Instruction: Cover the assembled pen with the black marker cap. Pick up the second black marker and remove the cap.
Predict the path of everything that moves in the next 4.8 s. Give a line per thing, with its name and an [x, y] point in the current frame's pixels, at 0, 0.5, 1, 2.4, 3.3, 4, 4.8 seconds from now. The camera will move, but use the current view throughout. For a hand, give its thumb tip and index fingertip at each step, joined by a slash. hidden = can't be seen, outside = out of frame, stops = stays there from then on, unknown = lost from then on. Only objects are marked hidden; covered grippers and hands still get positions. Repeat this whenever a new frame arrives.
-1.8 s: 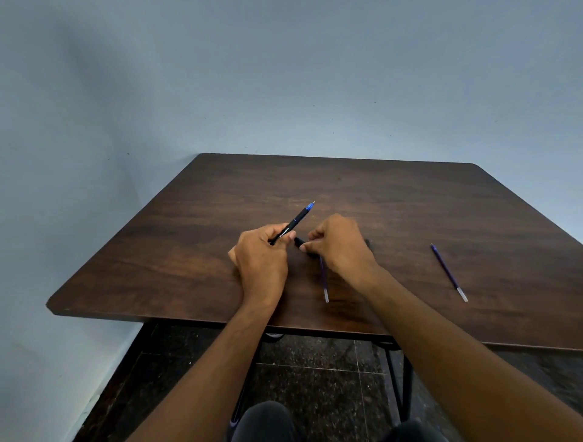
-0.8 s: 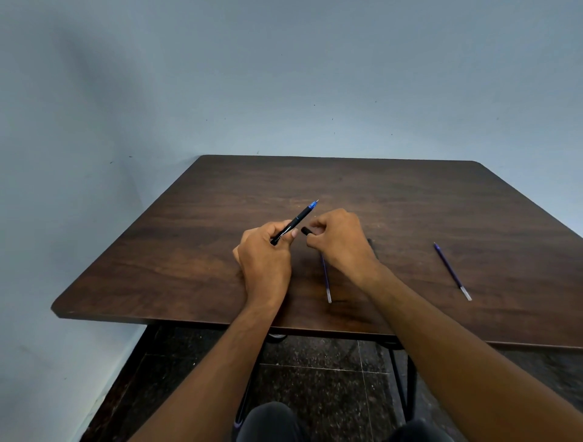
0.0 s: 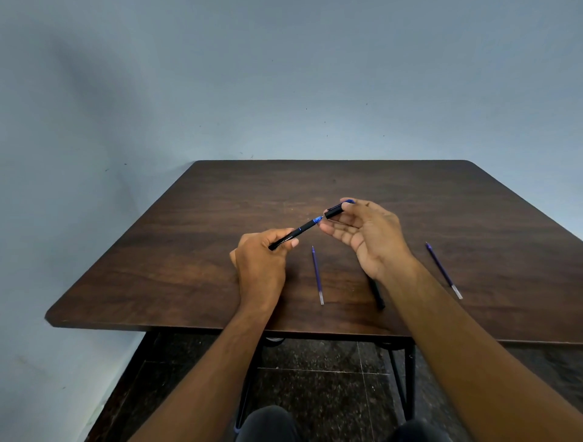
black pen: [295, 233] [296, 235] [299, 235] [301, 237] [288, 234] [246, 279] hidden
black pen cap: [337, 210] [326, 218] [319, 222] [318, 220] [294, 215] [247, 251] hidden
left hand: [295, 238]/[291, 224] [299, 239]/[294, 223] [301, 242]/[298, 228] [311, 235]/[311, 232] [295, 232]/[294, 244] [256, 254]/[249, 268] [271, 247]/[268, 254]
right hand: [343, 209]/[338, 207] [329, 218]/[326, 218] [322, 222]/[318, 225] [319, 218]/[315, 225] [328, 231]/[326, 227] [316, 245]/[313, 242] [368, 238]/[388, 257]

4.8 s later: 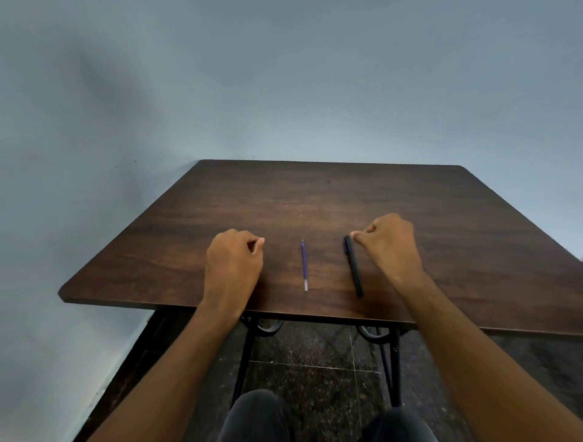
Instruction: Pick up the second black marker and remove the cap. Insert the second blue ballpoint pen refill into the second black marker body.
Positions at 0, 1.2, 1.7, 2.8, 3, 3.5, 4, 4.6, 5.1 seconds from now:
black pen barrel: [353, 268] [343, 245] [350, 249] [405, 282] [409, 286] [406, 272] [388, 265] stops
black pen cap: [348, 246] [318, 240] [322, 242] [342, 252] stops
blue and black pen tip section: hidden hidden hidden [362, 252] [367, 247] [361, 235] [349, 232] [349, 233] [344, 233]
left hand: [261, 236]/[259, 243] [315, 236]/[318, 239] [317, 237]/[319, 242] [350, 236]/[338, 244] [353, 239]/[335, 246] [349, 211]/[353, 229] [349, 231]/[353, 229] [354, 224]/[351, 227] [355, 228]/[345, 228]
right hand: [351, 231]/[368, 249] [324, 244]/[317, 249] [324, 246]/[321, 257] [374, 269]/[363, 277] [374, 268]/[362, 271] [367, 254]/[356, 254] [354, 249]/[343, 261] stops

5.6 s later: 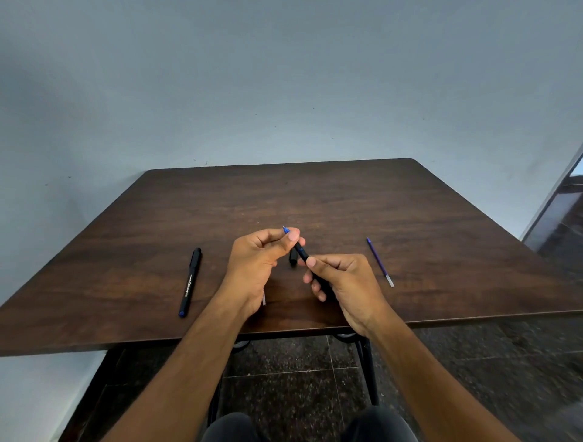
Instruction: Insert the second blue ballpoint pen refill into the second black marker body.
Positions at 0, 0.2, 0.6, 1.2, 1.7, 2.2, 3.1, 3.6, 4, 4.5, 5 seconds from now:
blue and black pen tip section: [293, 240] [294, 238] [293, 241] [293, 240] [290, 241] [286, 241] [280, 230] [278, 245] [295, 273] [295, 271] hidden
blue pen refill: hidden hidden hidden hidden hidden hidden [296, 247] [301, 235] stops
left hand: [297, 232]/[300, 232] [303, 227]/[297, 239] [301, 236]/[308, 231] [303, 236]/[304, 230] [305, 233]/[296, 243] [294, 236]/[292, 238] [285, 218]/[279, 228] [287, 233]/[277, 242] [317, 263]/[292, 267] [311, 273]/[284, 266] [314, 274]/[285, 267]
right hand: [309, 260]/[300, 264] [308, 262]/[301, 263] [308, 262]/[301, 266] [308, 263]/[301, 265] [309, 263]/[301, 265] [308, 264]/[301, 266] [311, 264]/[303, 249] [317, 260]/[309, 246] stops

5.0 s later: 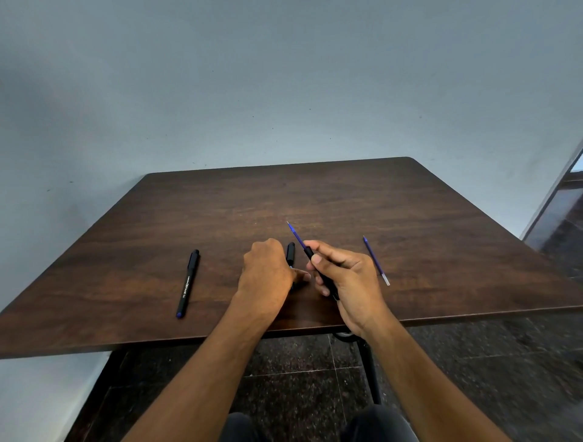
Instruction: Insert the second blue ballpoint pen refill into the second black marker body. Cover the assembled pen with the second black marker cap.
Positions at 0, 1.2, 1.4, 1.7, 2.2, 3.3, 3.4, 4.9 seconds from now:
black pen barrel: [324, 275] [322, 276] [322, 276] [322, 275] [318, 275] [288, 262] [288, 262] [337, 263]
blue pen refill: [297, 236] [296, 239] [295, 239] [294, 238] [295, 236] [309, 235] [313, 235] [376, 261]
left hand: [311, 274]/[282, 267] [284, 252]/[275, 257] [285, 251]/[276, 256] [286, 251]/[277, 256] [287, 252]/[279, 256] [295, 267]/[289, 253] [292, 267]/[287, 253] [342, 263]/[342, 251]
right hand: [313, 260]/[305, 244] [312, 261]/[304, 246] [314, 259]/[305, 248] [315, 258]/[305, 247] [311, 257]/[309, 240] [296, 252]/[298, 249] [303, 246]/[299, 252] [372, 241]/[375, 249]

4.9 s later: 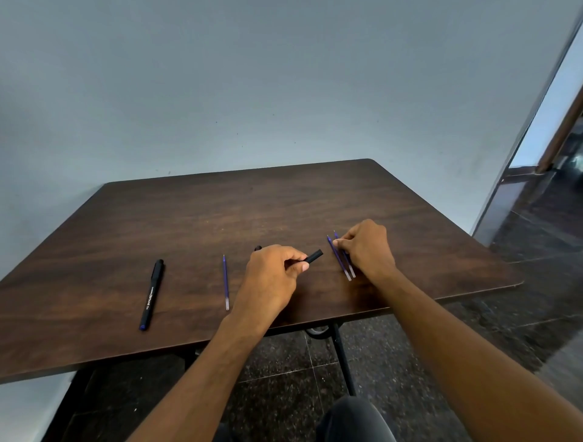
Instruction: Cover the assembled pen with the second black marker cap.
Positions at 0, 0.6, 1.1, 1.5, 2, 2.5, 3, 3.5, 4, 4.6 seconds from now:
black pen barrel: [302, 262] [285, 258] [248, 256] [215, 259] [206, 263] [210, 265] [211, 265] [219, 272] stops
blue pen refill: [226, 282] [226, 282] [226, 282] [226, 282] [226, 282] [194, 302] [201, 250] [234, 222] [221, 230] [201, 248]
left hand: [305, 262]/[306, 251] [288, 256]/[291, 247] [250, 254]/[250, 245] [220, 257]/[215, 248] [207, 257]/[205, 252] [210, 262]/[210, 258] [213, 263]/[212, 256] [223, 274]/[224, 263] stops
right hand: [335, 240]/[338, 247] [341, 238]/[343, 248] [342, 235]/[344, 246] [341, 231]/[344, 239] [225, 262]/[237, 265] [217, 273]/[226, 269] [232, 247]/[241, 253] [261, 227]/[259, 232] [247, 236]/[245, 240] [242, 235]/[243, 240]

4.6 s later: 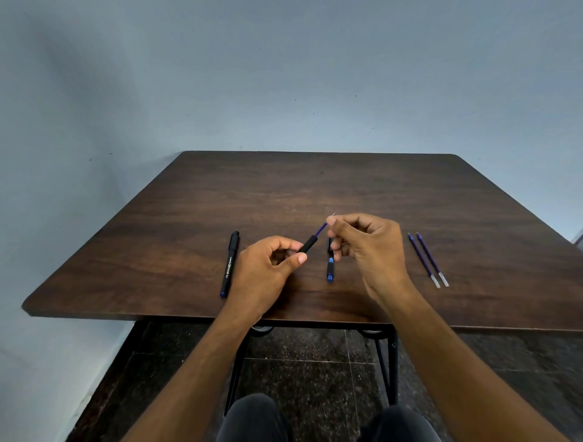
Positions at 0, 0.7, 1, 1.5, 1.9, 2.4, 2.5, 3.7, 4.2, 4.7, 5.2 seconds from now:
black pen barrel: [299, 253] [295, 250] [295, 252] [299, 252] [301, 256] [303, 259] stops
blue and black pen tip section: [330, 270] [330, 270] [321, 260] [341, 257] [363, 242] [371, 235] [370, 234] [349, 245] [342, 249] [338, 256] [341, 251]
blue pen refill: [322, 228] [321, 226] [323, 228] [328, 231] [337, 238] [341, 244] [341, 245] [332, 251] hidden hidden hidden
left hand: [303, 255]/[302, 244] [299, 253]/[297, 242] [299, 254]/[298, 244] [300, 255]/[302, 246] [304, 259]/[307, 249] [306, 262]/[309, 252] [306, 262]/[309, 252] [308, 264]/[310, 253] stops
right hand: [330, 219]/[330, 225] [327, 247]/[336, 258] [311, 261]/[325, 261] [338, 252]/[341, 250] [362, 241]/[366, 238] [372, 232]/[372, 231] [371, 233]/[371, 232] [350, 247]/[351, 241] [343, 253]/[346, 246] [339, 245]/[344, 265] [346, 253]/[345, 244]

